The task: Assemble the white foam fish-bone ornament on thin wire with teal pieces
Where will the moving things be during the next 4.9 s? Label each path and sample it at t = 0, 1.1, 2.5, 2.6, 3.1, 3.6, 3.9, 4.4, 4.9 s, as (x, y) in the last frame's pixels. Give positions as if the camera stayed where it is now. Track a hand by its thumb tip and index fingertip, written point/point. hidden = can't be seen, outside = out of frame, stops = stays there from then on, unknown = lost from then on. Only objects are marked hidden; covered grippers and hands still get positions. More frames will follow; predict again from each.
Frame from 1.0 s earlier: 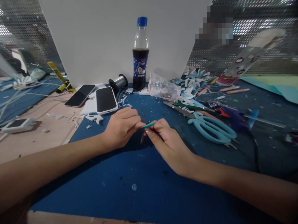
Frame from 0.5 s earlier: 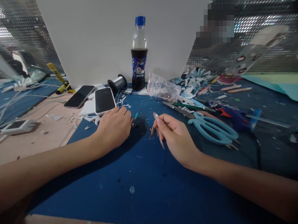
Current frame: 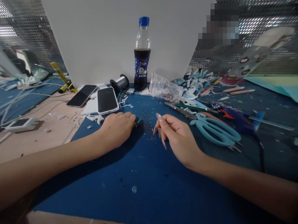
thin wire with small beads: (153, 123) (152, 126) (150, 125) (150, 125) (149, 125) (148, 126) (147, 127) (147, 127) hidden
left hand: (133, 122)/(129, 124) (145, 118)/(140, 130) (143, 119)/(138, 130) (143, 120)/(138, 130) (143, 119)/(140, 130) (145, 119)/(140, 130) (142, 119)/(136, 130) (140, 118)/(134, 131) (144, 121)/(138, 133)
right hand: (159, 115)/(158, 130) (160, 120)/(158, 133) (160, 125)/(159, 135) (160, 125)/(159, 135) (156, 127)/(156, 136) (154, 128)/(155, 140) (152, 127)/(153, 138) (153, 127)/(159, 140) (147, 136)/(151, 148)

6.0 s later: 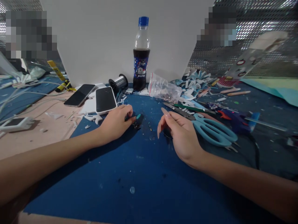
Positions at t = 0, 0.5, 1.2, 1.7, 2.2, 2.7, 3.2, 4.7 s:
thin wire with small beads: hidden hidden (159, 119) (151, 128) (150, 128) (149, 128) (147, 127) (150, 133)
left hand: (133, 117)/(129, 118) (135, 122)/(133, 125) (134, 109)/(129, 118) (145, 123)/(141, 132) (146, 123)/(142, 133) (146, 121)/(141, 132) (145, 122)/(139, 134) (141, 123)/(137, 131)
right hand: (164, 110)/(163, 128) (163, 111)/(163, 128) (164, 113)/(163, 131) (160, 128)/(158, 143) (158, 128)/(155, 142) (155, 130)/(157, 145) (152, 131)/(155, 145) (159, 123)/(145, 139)

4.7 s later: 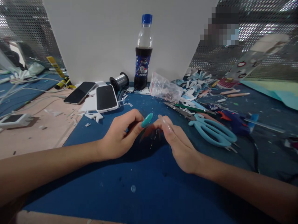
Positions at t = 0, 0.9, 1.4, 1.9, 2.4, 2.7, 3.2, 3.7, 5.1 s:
thin wire with small beads: (153, 132) (151, 128) (149, 128) (149, 129) (148, 126) (146, 125) stops
left hand: (143, 122)/(139, 130) (132, 110)/(129, 114) (131, 123)/(130, 125) (130, 123)/(130, 125) (146, 116)/(139, 126) stops
right hand: (162, 122)/(147, 138) (153, 120)/(155, 136) (152, 122)/(154, 137) (150, 123)/(155, 138) (151, 125)/(155, 140) (149, 126)/(155, 140) stops

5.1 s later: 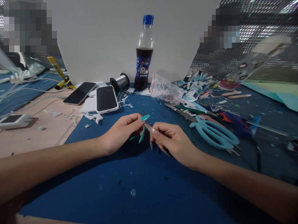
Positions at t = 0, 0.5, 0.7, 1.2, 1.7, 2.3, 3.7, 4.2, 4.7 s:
thin wire with small beads: (146, 127) (146, 127) (146, 128) (147, 127) (148, 125) (146, 125) (149, 129) (159, 128) (170, 132)
left hand: (145, 118)/(140, 129) (145, 119)/(140, 130) (145, 120)/(141, 131) (147, 120)/(140, 129) (146, 119)/(141, 129) (144, 116)/(137, 129) (146, 122)/(139, 133) (151, 141)/(147, 143) (146, 146)/(151, 145)
right hand: (148, 129)/(154, 144) (148, 129)/(154, 144) (148, 128)/(154, 143) (150, 126)/(153, 141) (151, 125)/(155, 143) (149, 126)/(154, 143) (151, 124)/(155, 141) (160, 115)/(161, 128) (170, 108)/(164, 121)

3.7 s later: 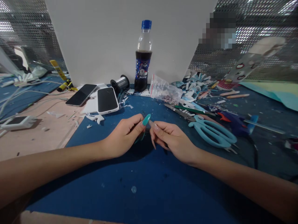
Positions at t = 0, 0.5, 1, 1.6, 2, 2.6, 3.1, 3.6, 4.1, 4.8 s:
thin wire with small beads: (149, 128) (158, 127) (169, 131) (156, 127) (156, 126) (160, 130) (162, 130) (161, 130) (158, 131) (157, 133)
left hand: (146, 122)/(139, 132) (151, 140)/(146, 142) (146, 145)/(151, 144) (148, 123)/(145, 132) (151, 123)/(146, 133) (155, 127)/(146, 141) (162, 131)/(149, 140) (158, 126)/(147, 136) stops
right hand: (151, 124)/(154, 140) (159, 115)/(160, 127) (168, 108)/(163, 121) (162, 121)/(161, 133) (163, 122)/(162, 134) (168, 123)/(164, 137) (167, 122)/(165, 136) (170, 126)/(166, 137) (166, 131)/(164, 143) (166, 132)/(162, 142)

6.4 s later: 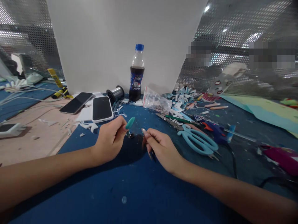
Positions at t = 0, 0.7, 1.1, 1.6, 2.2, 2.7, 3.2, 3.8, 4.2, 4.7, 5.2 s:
left hand: (126, 124)/(124, 133) (129, 123)/(125, 132) (133, 125)/(127, 134) (135, 127)/(129, 135) (128, 129)/(132, 123) (129, 128)/(131, 122) (127, 127)/(129, 119) (137, 130)/(130, 121) (132, 128)/(131, 130) (132, 129)/(125, 129) (132, 126)/(125, 127)
right hand: (143, 131)/(145, 146) (143, 129)/(145, 142) (146, 127)/(139, 140) (141, 134)/(143, 141) (143, 129)/(145, 140) stops

